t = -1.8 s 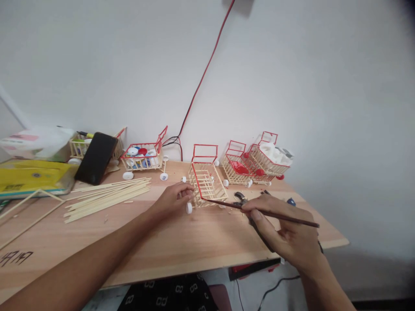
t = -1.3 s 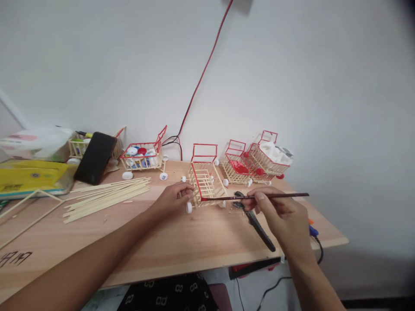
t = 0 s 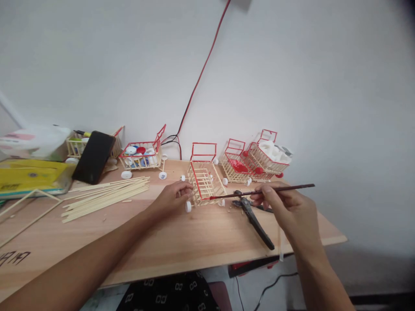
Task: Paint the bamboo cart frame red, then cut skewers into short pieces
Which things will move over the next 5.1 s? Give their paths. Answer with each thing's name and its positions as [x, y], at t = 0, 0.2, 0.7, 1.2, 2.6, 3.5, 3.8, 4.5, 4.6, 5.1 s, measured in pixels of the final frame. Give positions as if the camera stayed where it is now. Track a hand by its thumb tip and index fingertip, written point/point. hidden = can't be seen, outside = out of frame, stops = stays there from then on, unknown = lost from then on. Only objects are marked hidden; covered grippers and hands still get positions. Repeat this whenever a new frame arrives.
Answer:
thin dark-handled paintbrush: [262, 192] [268, 190] [268, 161] [257, 159] [247, 169] [258, 185] [267, 188] [257, 167] stops
right hand: [263, 187]/[257, 191] [268, 187]/[263, 192] [264, 159]/[262, 162] [257, 158]/[255, 162] [247, 170]/[241, 167] [257, 188]/[250, 185] [264, 189]/[257, 186] [260, 165]/[254, 167] [257, 163]/[252, 165] [255, 164]/[251, 166]

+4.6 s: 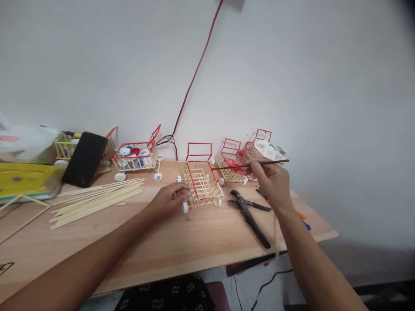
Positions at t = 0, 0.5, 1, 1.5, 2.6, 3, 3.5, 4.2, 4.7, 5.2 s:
thin dark-handled paintbrush: [250, 165] [250, 166] [254, 164] [246, 162] [262, 177] [265, 179] [273, 188] [270, 187] stops
right hand: [252, 163]/[248, 165] [251, 164]/[247, 166] [256, 161]/[251, 165] [247, 160]/[242, 161] [263, 174]/[257, 179] [267, 178]/[260, 180] [271, 187]/[265, 189] [271, 184]/[265, 185] stops

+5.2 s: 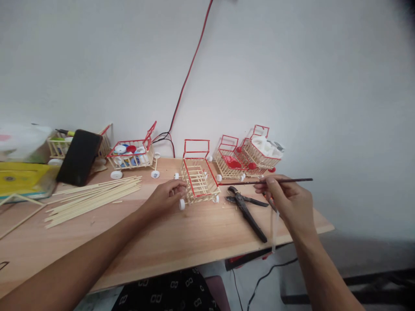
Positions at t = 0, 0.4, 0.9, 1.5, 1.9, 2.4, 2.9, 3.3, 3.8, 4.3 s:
thin dark-handled paintbrush: [265, 182] [247, 167] [232, 163] [234, 165] [226, 167] [227, 167] [235, 163] [236, 163] [248, 158] [236, 156]
right hand: [268, 179]/[263, 181] [248, 167]/[242, 165] [234, 164]/[227, 163] [234, 166]/[228, 164] [227, 168]/[220, 166] [227, 168]/[220, 167] [237, 166]/[231, 161] [238, 165]/[232, 160] [249, 160]/[243, 157] [239, 160]/[233, 155]

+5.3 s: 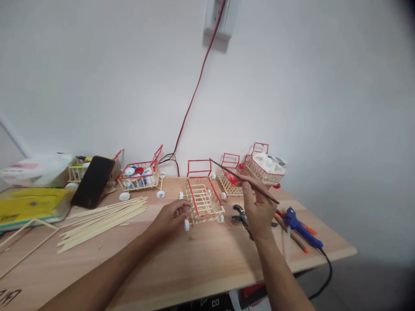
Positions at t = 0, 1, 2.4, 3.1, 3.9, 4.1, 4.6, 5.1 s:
thin dark-handled paintbrush: [244, 181] [244, 187] [226, 180] [221, 179] [216, 185] [217, 189] [217, 197] [215, 195]
right hand: [245, 185]/[240, 178] [241, 190]/[237, 185] [225, 185]/[220, 179] [223, 184]/[216, 178] [218, 192]/[212, 184] [217, 194]/[212, 187] [218, 201]/[212, 196] [215, 197]/[209, 193]

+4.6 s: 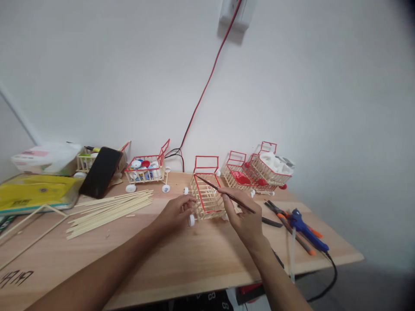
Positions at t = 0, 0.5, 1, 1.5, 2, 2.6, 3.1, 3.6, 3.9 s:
thin dark-handled paintbrush: [226, 194] [223, 192] [238, 201] [254, 222] [260, 219] [264, 214] [274, 215] [268, 218] [266, 219]
right hand: [226, 199]/[220, 193] [224, 194]/[218, 189] [237, 204]/[230, 200] [250, 224]/[241, 219] [262, 217]/[255, 219] [266, 212]/[259, 215] [274, 212]/[266, 214] [270, 216]/[261, 217] [266, 216]/[258, 218]

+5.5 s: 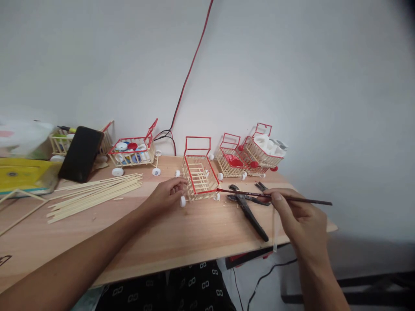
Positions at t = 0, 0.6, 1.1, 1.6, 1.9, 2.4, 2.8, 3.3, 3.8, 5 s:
thin dark-handled paintbrush: [274, 197] [275, 198] [276, 198] [274, 200] [276, 201] [278, 206] [276, 208] [282, 203] [281, 197] [278, 195]

